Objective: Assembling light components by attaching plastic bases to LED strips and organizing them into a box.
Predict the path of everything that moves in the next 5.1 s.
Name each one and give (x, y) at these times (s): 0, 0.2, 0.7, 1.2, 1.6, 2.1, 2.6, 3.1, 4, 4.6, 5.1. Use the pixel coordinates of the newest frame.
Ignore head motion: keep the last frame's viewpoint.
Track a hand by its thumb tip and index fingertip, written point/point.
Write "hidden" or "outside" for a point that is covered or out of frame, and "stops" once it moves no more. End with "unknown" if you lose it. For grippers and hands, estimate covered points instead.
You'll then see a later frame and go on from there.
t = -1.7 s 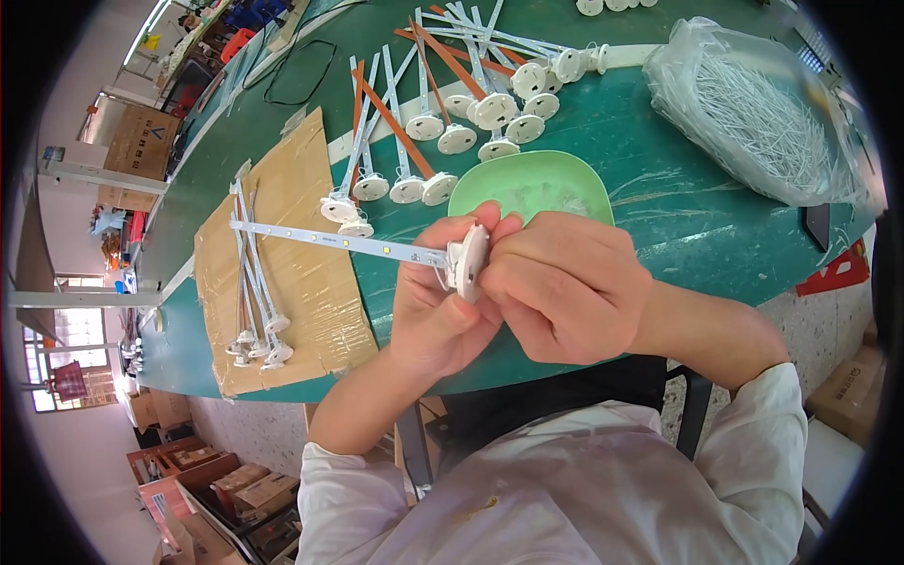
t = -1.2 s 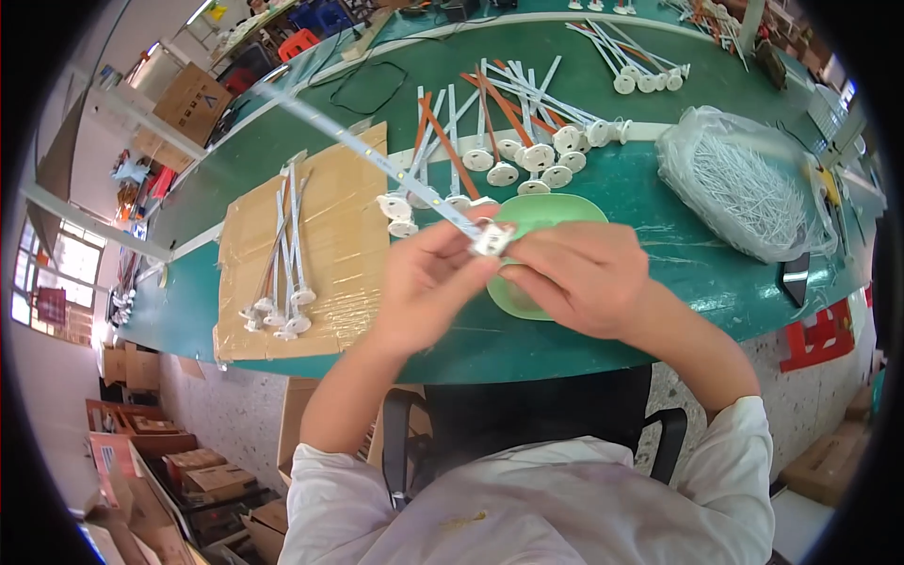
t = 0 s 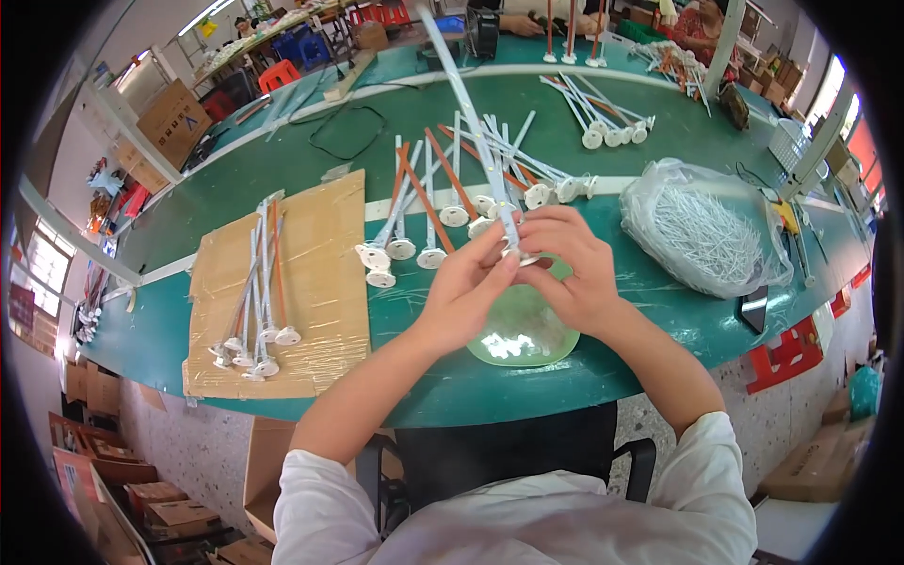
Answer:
LED strip with round white base: (517, 253) (501, 283) (500, 288) (503, 281) (501, 283) (507, 283) (508, 282) (517, 281) (465, 258) (472, 282) (441, 261)
left hand: (515, 259)/(519, 212) (512, 305)/(505, 245) (507, 305)/(510, 249) (509, 304)/(520, 246) (506, 302)/(517, 245) (517, 296)/(526, 258) (508, 291)/(520, 245) (525, 298)/(531, 263) (473, 270)/(475, 239) (489, 297)/(485, 259) (473, 280)/(457, 242)
right hand: (522, 267)/(523, 241) (525, 288)/(525, 276) (528, 296)/(527, 288) (533, 295)/(527, 288) (533, 290)/(527, 279) (519, 257)/(516, 246) (520, 271)/(520, 263) (524, 249)/(515, 236) (514, 334)/(512, 326) (501, 298)/(518, 280) (494, 304)/(512, 294)

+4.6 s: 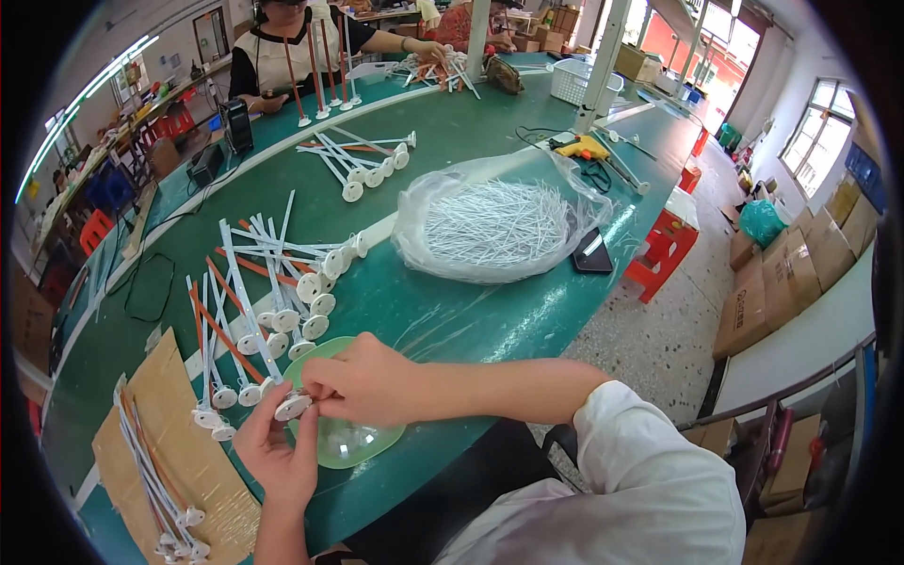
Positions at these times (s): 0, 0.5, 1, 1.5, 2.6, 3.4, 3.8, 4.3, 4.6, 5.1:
LED strip with round white base: (292, 407) (262, 398) (241, 392) (249, 397) (302, 392) (208, 481) (207, 499) stops
LED strip with round white base: (275, 345) (275, 345) (275, 345) (275, 345) (275, 345) (277, 342) (271, 341) (292, 387) (301, 412) (288, 401)
left hand: (314, 412)/(290, 382) (295, 403)/(264, 375) (281, 401)/(240, 369) (282, 406)/(239, 373) (313, 416)/(279, 376) (217, 488)/(206, 475) (260, 462)/(238, 433) (286, 405)/(286, 358) (320, 421)/(295, 379) (309, 412)/(290, 376)
right hand: (322, 410)/(323, 389) (317, 419)/(325, 405) (312, 409)/(306, 396) (304, 403)/(304, 400) (327, 392)/(310, 394) (291, 326)/(276, 321) (287, 346)/(277, 332) (314, 383)/(298, 370) (317, 409)/(309, 398) (316, 397)/(307, 395)

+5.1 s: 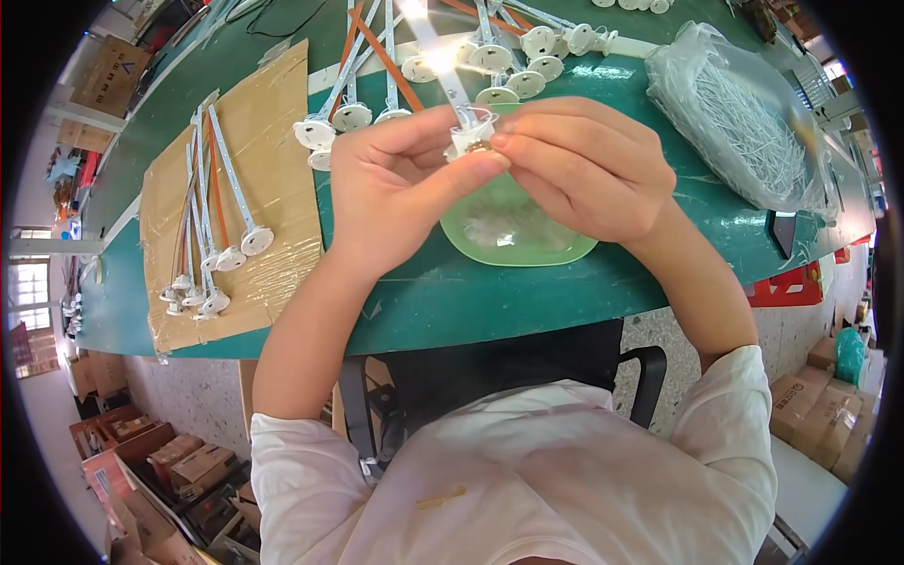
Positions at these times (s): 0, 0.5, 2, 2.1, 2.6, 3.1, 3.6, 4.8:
LED strip with round white base: (475, 137) (467, 115) (452, 131) (454, 130) (439, 123) (454, 114) (494, 115) (490, 120)
left hand: (492, 166)/(490, 110) (470, 124)/(484, 72) (482, 158)/(475, 85) (482, 158)/(477, 88) (472, 141)/(453, 79) (479, 150)/(468, 64) (469, 155)/(476, 66) (461, 157)/(461, 83)
right hand: (513, 152)/(518, 139) (509, 117)/(509, 97) (522, 155)/(533, 124) (520, 164)/(532, 133) (519, 151)/(510, 136) (534, 141)/(528, 126) (523, 145)/(521, 130) (508, 142)/(508, 135)

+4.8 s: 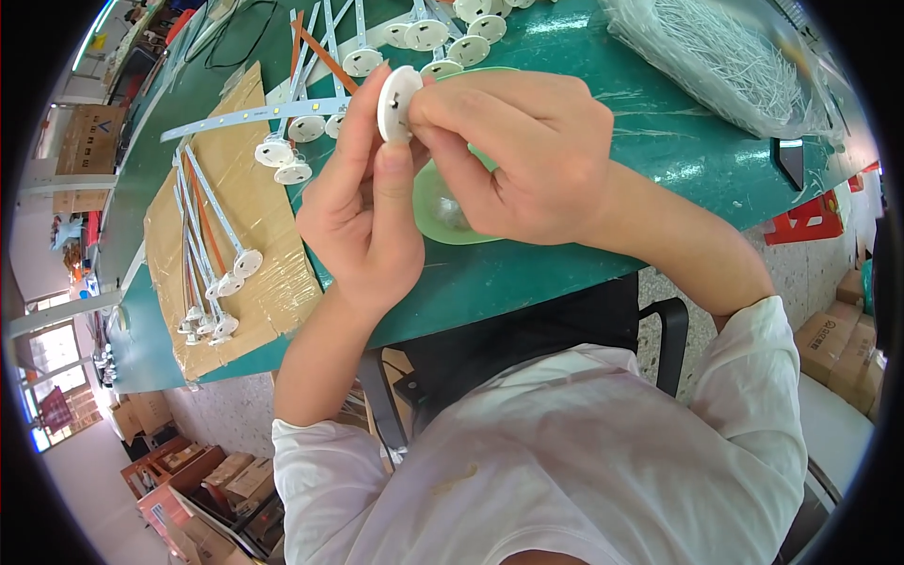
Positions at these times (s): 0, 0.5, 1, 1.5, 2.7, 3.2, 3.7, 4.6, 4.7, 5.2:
LED strip with round white base: (400, 105) (401, 104) (324, 135) (235, 227) (247, 254) stops
LED strip with round white base: (363, 61) (363, 61) (363, 61) (363, 61) (416, 92) (420, 106) (399, 76) (419, 90) (407, 87) (398, 89)
left hand: (393, 147)/(375, 73) (405, 145)/(369, 68) (330, 149)/(304, 88) (233, 233)/(232, 215) (429, 110)/(436, 55) (419, 130)/(429, 65) (387, 92)/(402, 49) (396, 88)/(427, 60) (398, 80)/(420, 55) unknown
right hand: (438, 119)/(429, 113) (441, 114)/(433, 110) (437, 138)/(415, 130) outside (462, 92)/(447, 69) (461, 97)/(447, 76) (454, 67)/(427, 49) (520, 128)/(503, 119) (494, 130)/(479, 117) (520, 154)/(511, 143)

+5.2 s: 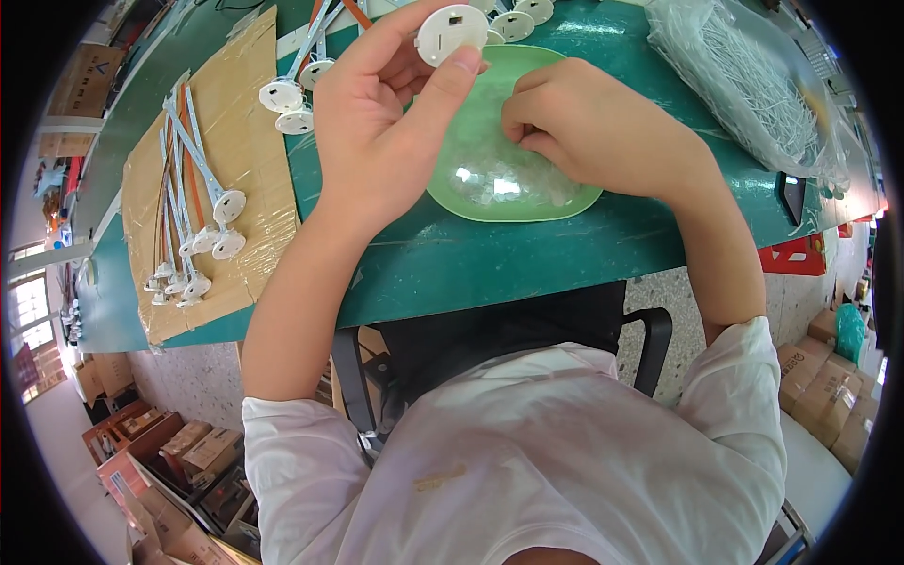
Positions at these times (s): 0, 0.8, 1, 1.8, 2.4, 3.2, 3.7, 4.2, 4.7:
LED strip with round white base: (444, 42) (442, 34) (420, 30) (404, 28) (406, 17) (466, 22) (505, 52) (527, 63) (478, 24)
right hand: (542, 139)/(535, 127) (517, 67)/(527, 48) (510, 65)/(516, 53) (499, 67)/(492, 60) (506, 81)/(496, 75) (531, 54)/(525, 41) (553, 86)/(551, 75) (560, 91)/(578, 78) (521, 61)/(517, 41)

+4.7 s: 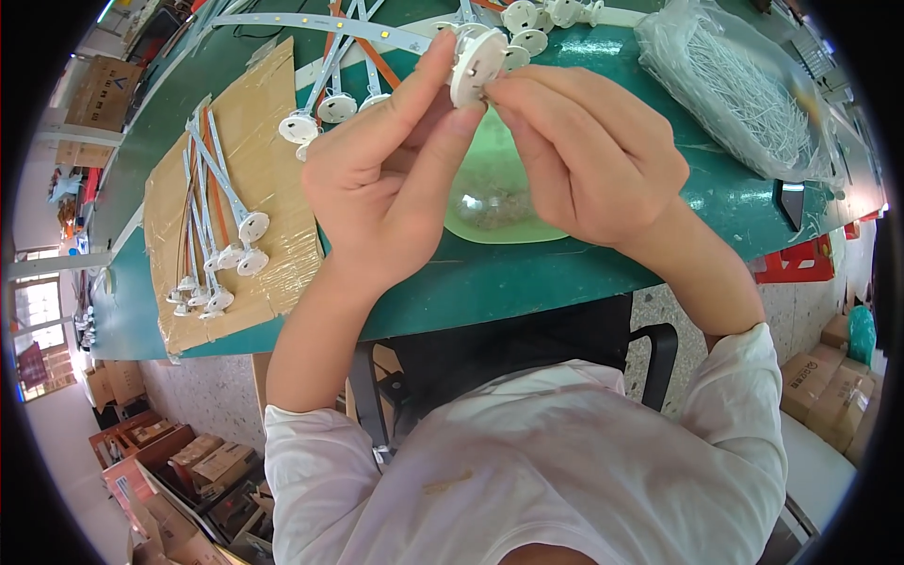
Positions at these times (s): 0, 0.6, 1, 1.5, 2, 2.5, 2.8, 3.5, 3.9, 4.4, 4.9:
LED strip with round white base: (477, 66) (490, 81) (491, 91) (435, 73) (443, 92) (455, 99) (206, 144) hidden hidden (266, 228) (266, 228)
LED strip with round white base: (298, 127) (298, 127) (298, 127) (298, 127) (298, 127) (298, 127) (298, 127) (289, 130) outside (469, 101) (450, 113)
left hand: (465, 117)/(448, 38) (468, 128)/(466, 57) (466, 138)/(461, 66) (445, 109)/(413, 41) (446, 116)/(429, 56) (435, 121)/(431, 56) (186, 161)/(189, 135) (274, 125)/(270, 121) (330, 138)/(337, 148) (444, 118)/(459, 70) (424, 122)/(446, 74)
right hand: (515, 99)/(508, 83) (537, 106)/(535, 103) (523, 111)/(521, 106) (511, 127)/(488, 111) (466, 155)/(487, 119) (470, 163)/(482, 152) (533, 198)/(556, 192) (319, 124)/(332, 113) (554, 5)/outside (505, 110)/(499, 87) (499, 117)/(486, 100)

